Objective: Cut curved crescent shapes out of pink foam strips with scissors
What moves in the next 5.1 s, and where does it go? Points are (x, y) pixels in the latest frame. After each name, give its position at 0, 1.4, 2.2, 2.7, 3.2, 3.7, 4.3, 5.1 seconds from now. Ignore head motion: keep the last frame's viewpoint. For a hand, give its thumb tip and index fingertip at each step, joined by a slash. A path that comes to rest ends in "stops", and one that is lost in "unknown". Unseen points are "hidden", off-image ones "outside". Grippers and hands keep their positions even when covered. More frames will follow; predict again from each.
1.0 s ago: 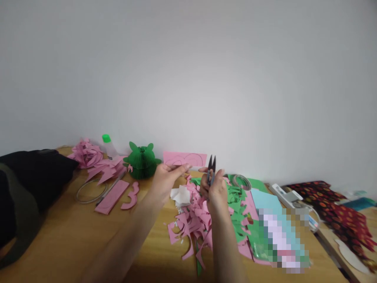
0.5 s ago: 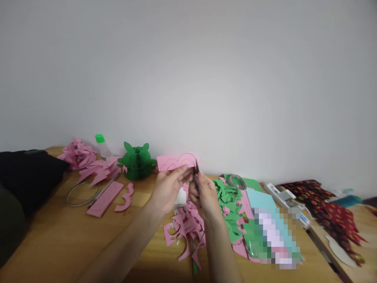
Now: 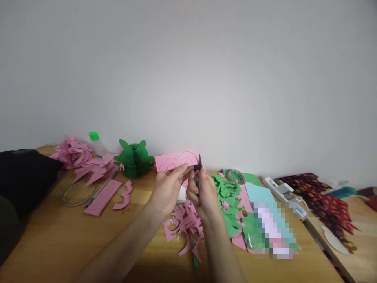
left hand: (189, 165)/(189, 167) (189, 165)/(188, 168) (189, 163)/(187, 168) (189, 162)/(188, 167) (187, 163)/(187, 169) (187, 163)/(183, 168) (192, 163)/(185, 170) (188, 166)/(182, 179)
right hand: (203, 166)/(191, 179) (201, 166)/(193, 182) (197, 168)/(191, 183) (196, 169)/(192, 184) (198, 169)/(193, 185) (196, 166)/(190, 181) (195, 166)/(191, 180) (198, 168)/(192, 185)

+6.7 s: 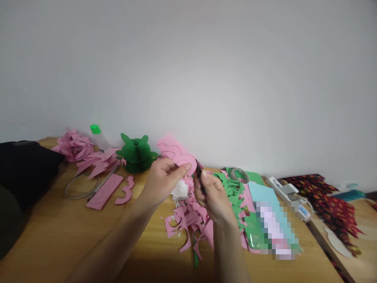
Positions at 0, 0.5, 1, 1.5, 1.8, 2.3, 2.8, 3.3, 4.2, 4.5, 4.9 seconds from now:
pink foam strip with drawn curves: (178, 154) (180, 153) (181, 153) (183, 155) (186, 154) (186, 156) (195, 160) (205, 170) (215, 184) (215, 184) (212, 181)
small dark scissors: (199, 172) (200, 172) (199, 173) (200, 173) (200, 173) (201, 174) (213, 183) (223, 197) (228, 209) (226, 208) (227, 207)
left hand: (192, 167)/(183, 176) (190, 166)/(176, 178) (190, 167)/(178, 178) (191, 169)/(179, 181) (190, 166)/(176, 180) (190, 170)/(180, 179) (198, 177)/(189, 184) (210, 185)/(200, 191) (223, 199)/(209, 204) (222, 199)/(211, 203) (216, 196)/(212, 192)
right hand: (203, 170)/(199, 188) (204, 171)/(200, 190) (204, 172)/(200, 190) (204, 172)/(200, 190) (204, 173)/(201, 191) (205, 172)/(201, 191) (218, 181)/(215, 203) (232, 199)/(225, 220) (237, 213)/(227, 232) stops

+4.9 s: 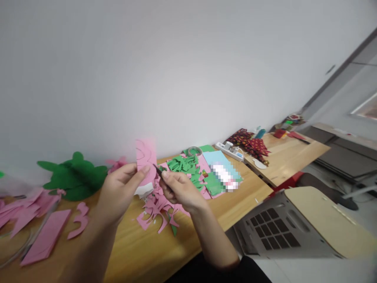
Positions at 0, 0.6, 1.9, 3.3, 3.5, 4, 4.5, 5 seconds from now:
pink foam strip with drawn curves: (146, 160) (116, 137) (122, 149) (127, 150) (127, 151) (128, 153) (130, 155) (130, 156)
small dark scissors: (160, 172) (138, 153) (136, 158) (137, 158) (137, 159) (137, 161) (140, 164) (141, 164)
left hand: (152, 169)/(151, 169) (128, 156)/(128, 155) (128, 160)/(131, 163) (130, 161)/(131, 169) (131, 161)/(132, 168) (126, 160)/(127, 170) (128, 161)/(123, 175) (126, 158)/(128, 166)
right hand: (163, 171)/(168, 189) (138, 152)/(150, 172) (136, 154)/(148, 172) (137, 154)/(148, 173) (137, 155)/(149, 173) (137, 158)/(151, 175) (140, 162)/(155, 176) (141, 162)/(156, 176)

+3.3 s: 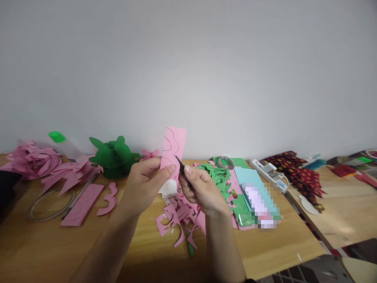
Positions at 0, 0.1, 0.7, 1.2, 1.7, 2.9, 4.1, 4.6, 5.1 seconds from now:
pink foam strip with drawn curves: (173, 153) (173, 154) (173, 157) (175, 160) (175, 162) (177, 165) (175, 161) stops
small dark scissors: (182, 167) (183, 168) (181, 170) (182, 174) (183, 173) (191, 175) (187, 176) stops
left hand: (174, 168)/(172, 177) (175, 168)/(174, 176) (170, 165)/(168, 178) (171, 167)/(163, 183) (170, 164)/(170, 172) (180, 169)/(176, 179) stops
right hand: (186, 165)/(189, 187) (186, 166)/(191, 188) (184, 168)/(192, 190) (185, 172)/(195, 192) (185, 173)/(195, 192) (185, 170)/(192, 188) (179, 170)/(187, 185) stops

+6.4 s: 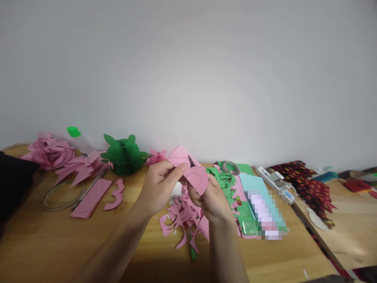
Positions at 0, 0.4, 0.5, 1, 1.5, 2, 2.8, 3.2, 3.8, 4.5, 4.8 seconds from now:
pink foam strip with drawn curves: (187, 167) (187, 168) (186, 168) (185, 170) (184, 171) (182, 168) (181, 176) (183, 179) (183, 181) stops
small dark scissors: (193, 164) (191, 165) (191, 166) (192, 168) (191, 169) (194, 171) (193, 173) (193, 175) stops
left hand: (186, 165)/(183, 179) (186, 166)/(181, 180) (186, 166)/(181, 180) (183, 164)/(172, 181) (183, 164)/(181, 176) (181, 161)/(181, 172) (182, 167)/(173, 181) (185, 169)/(176, 185) (187, 173)/(175, 187) (187, 172)/(182, 185) (186, 171)/(181, 185)
right hand: (190, 172)/(195, 188) (191, 171)/(196, 189) (190, 170)/(197, 189) (196, 168)/(197, 189) (195, 168)/(197, 190) (197, 170)/(201, 195) (198, 171)/(199, 194) (197, 172)/(201, 196) (198, 176)/(205, 198) stops

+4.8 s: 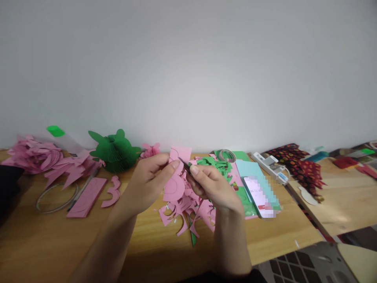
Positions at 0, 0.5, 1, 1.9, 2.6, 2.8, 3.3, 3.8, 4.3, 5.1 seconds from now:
pink foam strip with drawn curves: (177, 173) (177, 174) (177, 174) (178, 176) (187, 180) stops
left hand: (178, 162)/(174, 176) (177, 162)/(166, 177) (172, 159)/(164, 177) (174, 160)/(172, 175) (184, 164)/(176, 186) stops
right hand: (191, 165)/(199, 187) (191, 166)/(201, 187) (189, 167)/(199, 187) (190, 164)/(197, 187) (187, 163)/(197, 183) (190, 160)/(197, 183) (191, 160)/(194, 184) (190, 159)/(190, 185) (189, 161)/(195, 185) (190, 161)/(191, 182)

